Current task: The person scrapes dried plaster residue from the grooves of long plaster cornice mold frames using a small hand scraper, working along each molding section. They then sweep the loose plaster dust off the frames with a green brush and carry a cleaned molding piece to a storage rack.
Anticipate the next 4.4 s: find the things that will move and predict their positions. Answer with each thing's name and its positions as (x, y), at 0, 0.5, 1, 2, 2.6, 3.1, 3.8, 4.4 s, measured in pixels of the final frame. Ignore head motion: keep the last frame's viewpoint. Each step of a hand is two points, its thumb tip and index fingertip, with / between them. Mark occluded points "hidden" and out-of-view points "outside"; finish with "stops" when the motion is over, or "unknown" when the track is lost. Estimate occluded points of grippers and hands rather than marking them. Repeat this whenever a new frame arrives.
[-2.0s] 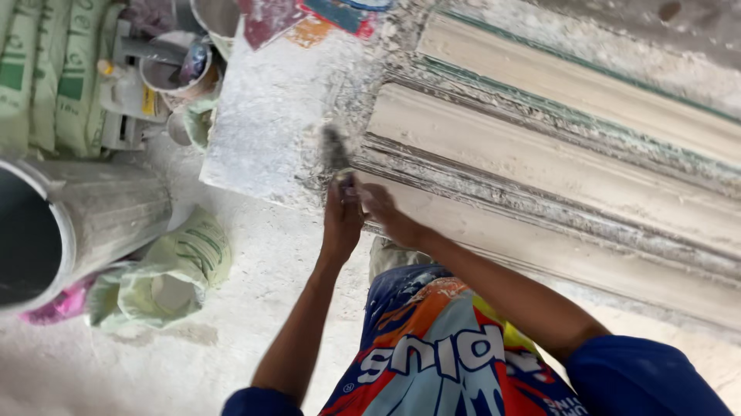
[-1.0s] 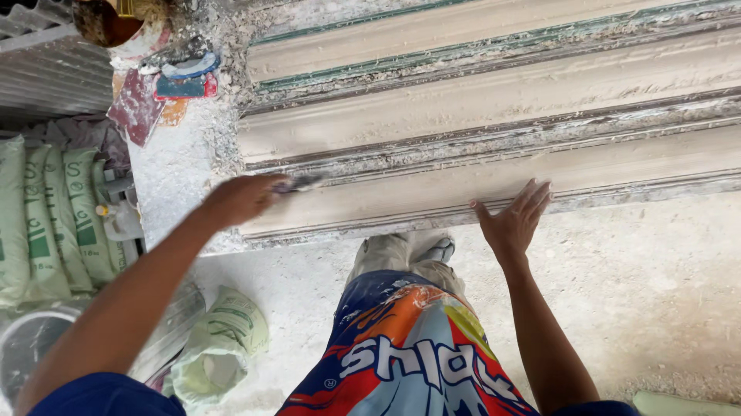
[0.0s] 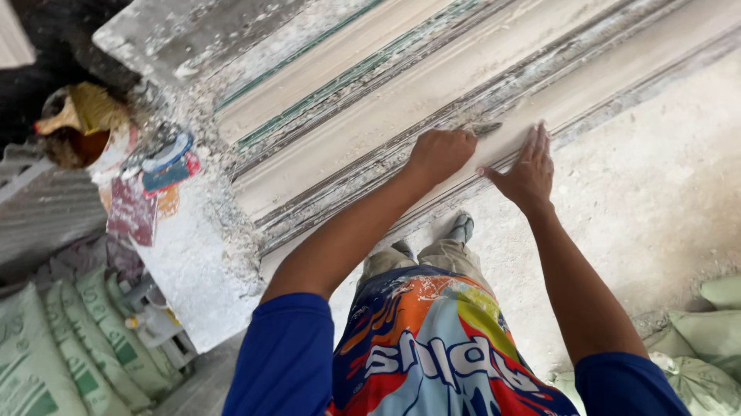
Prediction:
small metal hand scraper: (476, 131) (369, 207) (339, 203) (354, 189) (538, 86) (615, 56) (556, 77) (576, 78)
left hand: (463, 140)/(462, 140) (347, 227)/(367, 211) (328, 217)/(333, 203) (353, 198)/(346, 189) (529, 95)/(515, 99) (619, 63)/(606, 68) (552, 81)/(531, 89) (544, 100)/(570, 74)
right hand: (478, 172)/(539, 124) (479, 179)/(539, 132) (480, 180)/(542, 134) (573, 121)/(627, 67) (564, 123)/(637, 76) (568, 127)/(638, 83) (563, 129)/(615, 94) (720, 29)/outside

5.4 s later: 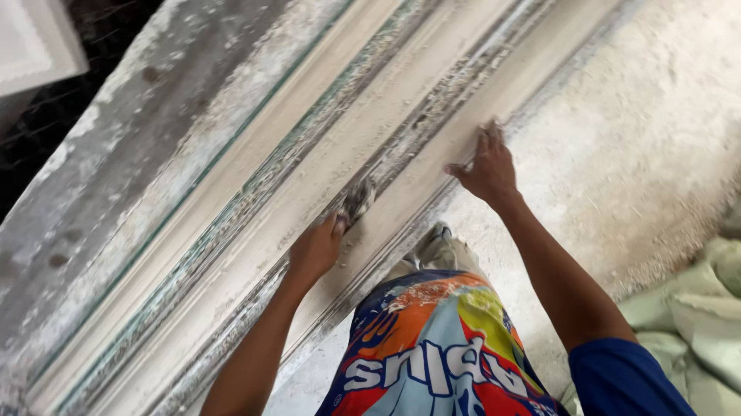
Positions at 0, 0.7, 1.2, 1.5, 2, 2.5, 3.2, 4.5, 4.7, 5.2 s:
small metal hand scraper: (352, 208) (533, 3) (521, 5) (500, 52) (417, 168) (503, 60) (540, 4) (521, 45) (560, 7) outside
left hand: (342, 226)/(336, 212) (522, 15)/(511, 20) (508, 10)/(492, 20) (490, 67)/(484, 50) (394, 201)/(406, 174) (500, 71)/(498, 72) (525, 14)/(515, 23) (500, 75)/(511, 50) (541, 37)/(552, 15) outside
right hand: (445, 169)/(485, 124) (524, 129)/(523, 113) (504, 108)/(531, 73) (500, 110)/(538, 64) (513, 108)/(552, 64) (518, 103)/(555, 61) (519, 109)/(533, 80) (608, 2)/outside (602, 4)/outside outside

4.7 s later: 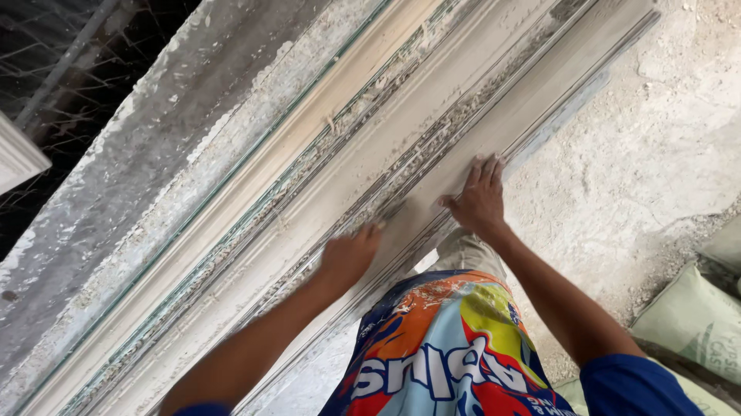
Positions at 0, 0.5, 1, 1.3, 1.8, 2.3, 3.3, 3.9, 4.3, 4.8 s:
small metal hand scraper: (383, 220) (427, 157) (453, 123) (417, 162) (531, 52) (412, 161) outside (483, 88) (550, 17) (399, 226)
left hand: (365, 247)/(375, 227) (421, 169)/(422, 153) (449, 141)/(443, 128) (410, 178)/(405, 165) (521, 68)/(514, 63) (408, 172)/(401, 167) outside (482, 98)/(471, 95) (543, 37)/(534, 45) (414, 246)/(398, 236)
right hand: (440, 198)/(482, 154) (522, 128)/(536, 97) (531, 107)/(575, 48) (534, 107)/(582, 52) (531, 112)/(578, 57) (524, 117)/(570, 65) (543, 94)/(595, 37) (539, 96)/(593, 42) (549, 86)/(604, 30) (456, 171)/(472, 167)

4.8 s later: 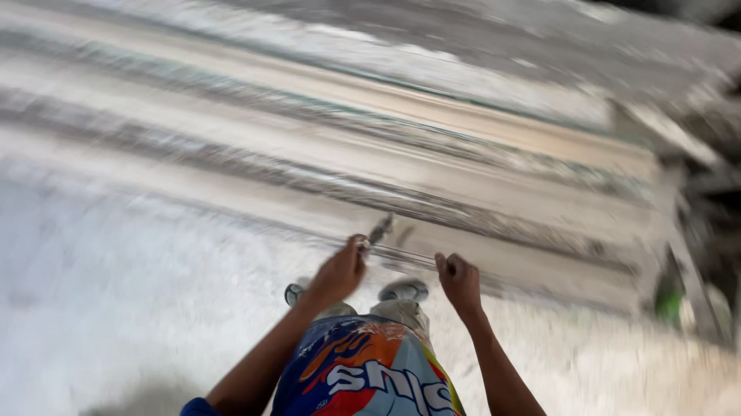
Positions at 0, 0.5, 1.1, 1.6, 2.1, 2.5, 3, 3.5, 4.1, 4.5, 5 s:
small metal hand scraper: (373, 237) (140, 297) (23, 255) outside outside outside outside outside outside outside outside
left hand: (364, 258)/(363, 241) (144, 310)/(146, 316) (20, 261)/(40, 268) outside outside outside outside outside outside outside outside
right hand: (439, 257)/(449, 268) (197, 273)/(212, 272) (42, 266)/(34, 248) outside outside outside outside outside outside outside outside

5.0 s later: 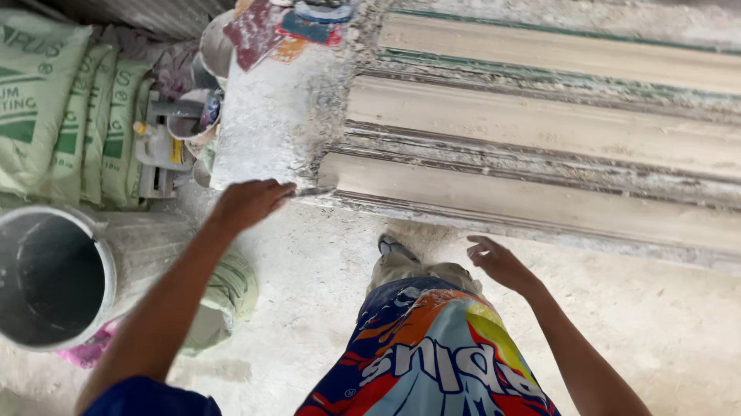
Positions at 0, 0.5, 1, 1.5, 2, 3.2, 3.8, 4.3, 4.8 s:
small metal hand scraper: (301, 193) (342, 187) (336, 177) (356, 185) (404, 195) (519, 220) (533, 223) (421, 220) (448, 219)
left hand: (286, 202)/(295, 190) (316, 191)/(335, 184) (323, 177)/(323, 171) (336, 185)/(346, 180) (385, 197)/(396, 192) (503, 220)/(509, 216) (514, 218)/(524, 215) (393, 219)/(419, 212) (422, 218)/(438, 211)
right hand: (470, 255)/(466, 239) (535, 289)/(532, 275) (532, 243)/(571, 238) (531, 226)/(589, 240) (532, 230)/(597, 241) (529, 234)/(594, 245) (528, 231)/(595, 243) (531, 232)/(591, 244) (562, 314)/(557, 312)

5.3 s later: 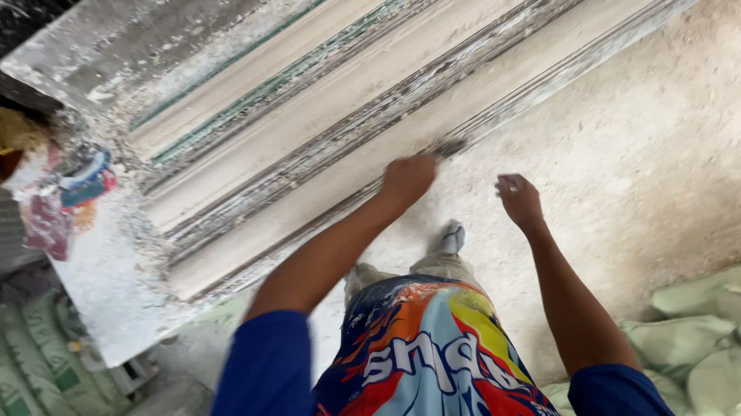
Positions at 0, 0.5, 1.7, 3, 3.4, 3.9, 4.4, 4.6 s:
small metal hand scraper: (440, 153) (311, 209) (354, 203) (548, 83) (447, 139) (462, 139) (357, 202) (447, 146)
left hand: (429, 165)/(428, 167) (308, 217)/(310, 214) (325, 219)/(347, 200) (537, 96)/(537, 100) (428, 148)/(440, 133) (440, 157)/(462, 131) (326, 220)/(355, 194) (410, 168)/(439, 144)
right hand: (496, 175)/(497, 172) (474, 126)/(513, 91) (490, 136)/(519, 103) (538, 115)/(541, 95) (584, 74)/(607, 47) (577, 69)/(607, 40) (618, 103)/(618, 118) (634, 70)/(626, 71)

